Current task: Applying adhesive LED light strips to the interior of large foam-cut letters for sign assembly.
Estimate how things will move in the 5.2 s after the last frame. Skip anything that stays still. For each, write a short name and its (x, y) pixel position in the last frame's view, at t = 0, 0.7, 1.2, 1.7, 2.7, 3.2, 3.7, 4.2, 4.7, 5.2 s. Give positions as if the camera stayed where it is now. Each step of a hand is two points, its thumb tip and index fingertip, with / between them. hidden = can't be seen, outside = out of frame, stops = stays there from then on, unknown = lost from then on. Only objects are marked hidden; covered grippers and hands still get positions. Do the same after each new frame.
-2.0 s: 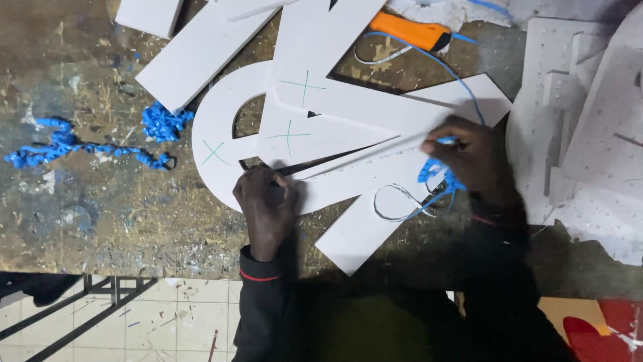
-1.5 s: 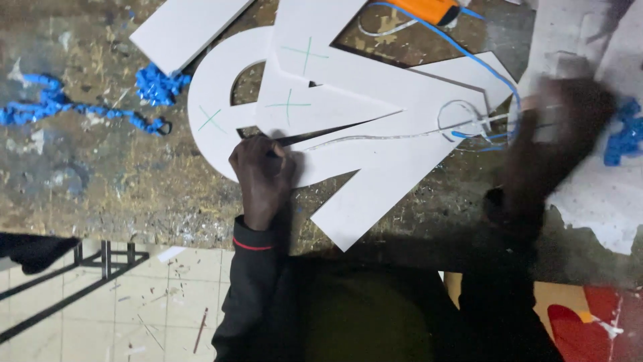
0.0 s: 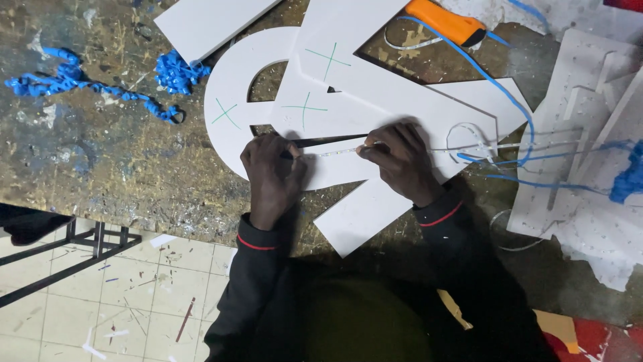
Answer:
white foam letter M: (344, 64) (344, 64) (344, 64) (344, 64) (344, 64) (344, 64) (344, 64) (344, 64) (323, 59) (320, 41)
white LED strip with blue backing: (387, 150) (386, 149) (384, 151) (381, 155) (391, 153) (392, 150) (394, 148) (385, 143) (369, 161) (358, 138)
left hand: (303, 162)/(296, 157) (301, 161)/(297, 157) (348, 178)/(352, 156) (354, 184)/(352, 156) (352, 186)/(351, 160) (353, 185)/(351, 158) (386, 193)/(376, 154) (382, 192)/(380, 143) (332, 197)/(338, 150) (317, 172)/(324, 137)
right hand: (376, 142)/(366, 156) (375, 144)/(365, 158) (373, 150)/(361, 157) (369, 152)/(360, 156) (392, 137)/(388, 132) (392, 140)/(387, 135) (387, 147)/(384, 139) (383, 151)/(377, 145) (367, 160)/(362, 152) (364, 137)/(359, 130)

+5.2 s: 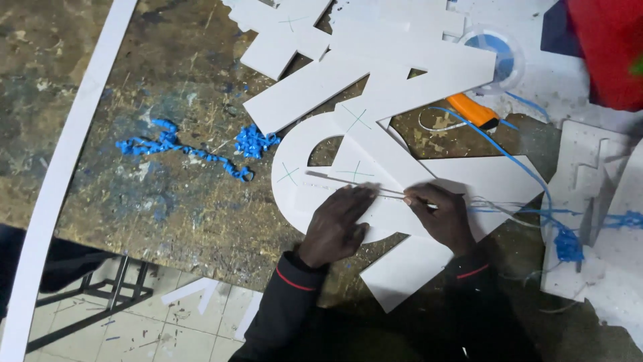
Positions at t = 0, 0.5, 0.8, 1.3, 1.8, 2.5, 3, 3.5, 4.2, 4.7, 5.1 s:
white foam letter M: (372, 121) (372, 121) (372, 121) (372, 121) (372, 121) (372, 121) (372, 121) (372, 121) (372, 121) (372, 121) (361, 110)
white LED strip with blue backing: (405, 197) (406, 199) (407, 204) (409, 204) (406, 201) (410, 200) (425, 203) (428, 205) (428, 207) (442, 208) (413, 219)
left hand: (369, 225)/(378, 195) (373, 218)/(376, 201) (381, 223)/(383, 204) (389, 238)/(389, 211) (395, 213)/(399, 175) (386, 223)/(378, 193) (398, 227)/(393, 195) (410, 237)/(406, 201) (425, 241)/(424, 204) (420, 240)/(420, 206) (370, 228)/(369, 215)
right hand: (408, 196)/(404, 191) (405, 199)/(402, 195) (407, 201)/(403, 196) (407, 202)/(403, 196) (402, 203)/(404, 198) (409, 196)/(406, 190) (540, 152)/(545, 140) (428, 206)/(427, 204) (429, 208)/(429, 204) (447, 211)/(448, 206) (431, 227)/(429, 225)

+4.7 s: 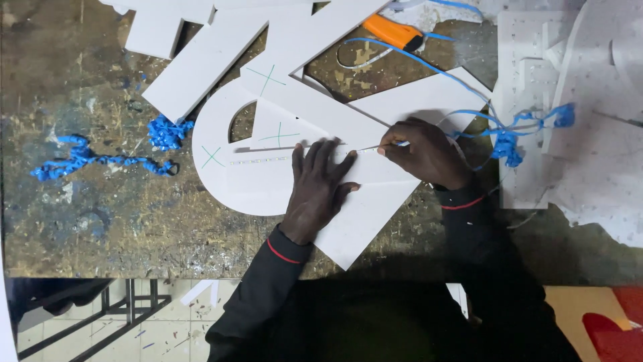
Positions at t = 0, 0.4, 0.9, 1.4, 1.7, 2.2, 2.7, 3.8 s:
white foam letter M: (285, 77) (259, 66) (255, 74) stops
white LED strip with blue backing: (377, 149) (346, 169) (356, 158) (334, 163) (329, 165) (325, 165) (318, 159) (324, 161)
left hand: (361, 189)/(355, 153) (302, 190)/(301, 177) (320, 171)/(317, 167) (318, 171)/(316, 167) (313, 165)/(316, 157) (316, 167)/(315, 166) (318, 163)/(303, 154) (322, 167)/(304, 155)
right hand: (382, 151)/(382, 146) (367, 172)/(365, 171) (406, 154)/(404, 151) (337, 171)/(333, 159) (336, 166)/(337, 164) (328, 159)/(325, 153) (321, 163)/(315, 161) (321, 161)/(323, 166)

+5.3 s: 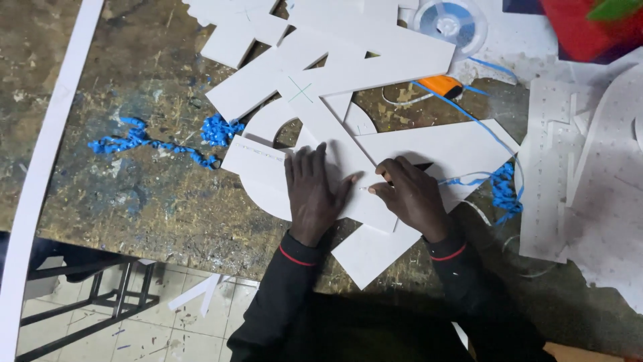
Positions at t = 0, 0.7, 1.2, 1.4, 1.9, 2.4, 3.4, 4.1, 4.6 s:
white foam letter M: (315, 93) (345, 95) (387, 122) stops
white LED strip with blue backing: (370, 188) (344, 207) (326, 229) (328, 231) (331, 224) (347, 195) (322, 191) (318, 194) (325, 185)
left hand: (358, 175)/(324, 143) (333, 169)/(318, 135) (320, 170)/(332, 165) (315, 195)/(324, 193) (313, 204)/(318, 202) (316, 201)/(314, 193) (313, 201)/(316, 195) (318, 199)/(312, 196) (317, 197)/(313, 194)
right hand: (376, 187)/(376, 170) (350, 215)/(361, 174) (347, 232)/(341, 205) (348, 232)/(338, 220) (339, 235)/(331, 236) (420, 165)/(417, 156) (325, 188)/(325, 185) (322, 193)/(322, 185) (329, 183)/(329, 176)

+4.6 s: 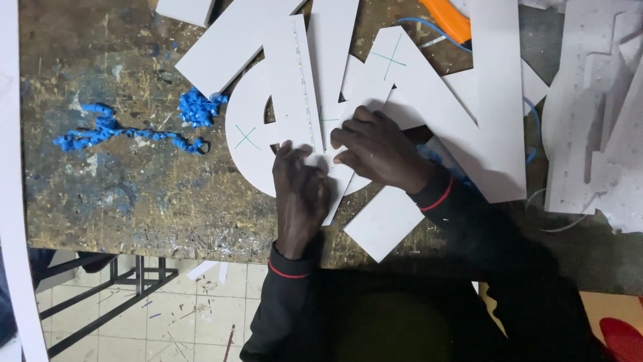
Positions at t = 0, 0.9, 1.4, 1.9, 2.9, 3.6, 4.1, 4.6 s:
white LED strip with blue backing: (334, 163) (339, 147) (340, 144) (363, 126) (377, 110) (356, 108) (354, 104) (348, 93)
left hand: (327, 178)/(322, 175) (327, 181)/(336, 168) (334, 183)/(336, 169) (337, 185)/(343, 170) (361, 165)/(343, 126) (348, 171)/(324, 140) (342, 168)/(324, 138) (347, 166)/(328, 135)
right hand: (338, 160)/(337, 151) (345, 140)/(346, 134) (346, 135)/(353, 119) unknown

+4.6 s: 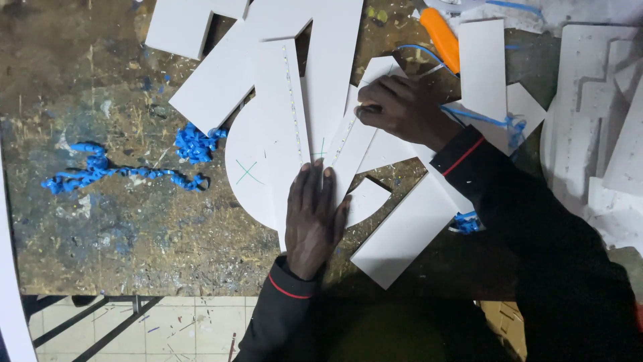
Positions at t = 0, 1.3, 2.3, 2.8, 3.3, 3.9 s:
white LED strip with blue backing: (352, 125) (355, 132) (353, 131) (353, 131) (353, 123) (367, 111)
left hand: (353, 199)/(333, 169) (351, 197)/(331, 176) (351, 196)/(331, 178) (354, 199)/(334, 180) (343, 177)/(348, 140) (339, 197)/(345, 169)
right hand: (361, 104)/(371, 113) (371, 106)/(371, 113) (371, 98)/(374, 113) (377, 104)/(369, 115) (388, 105)/(369, 111) (394, 93)/(374, 83)

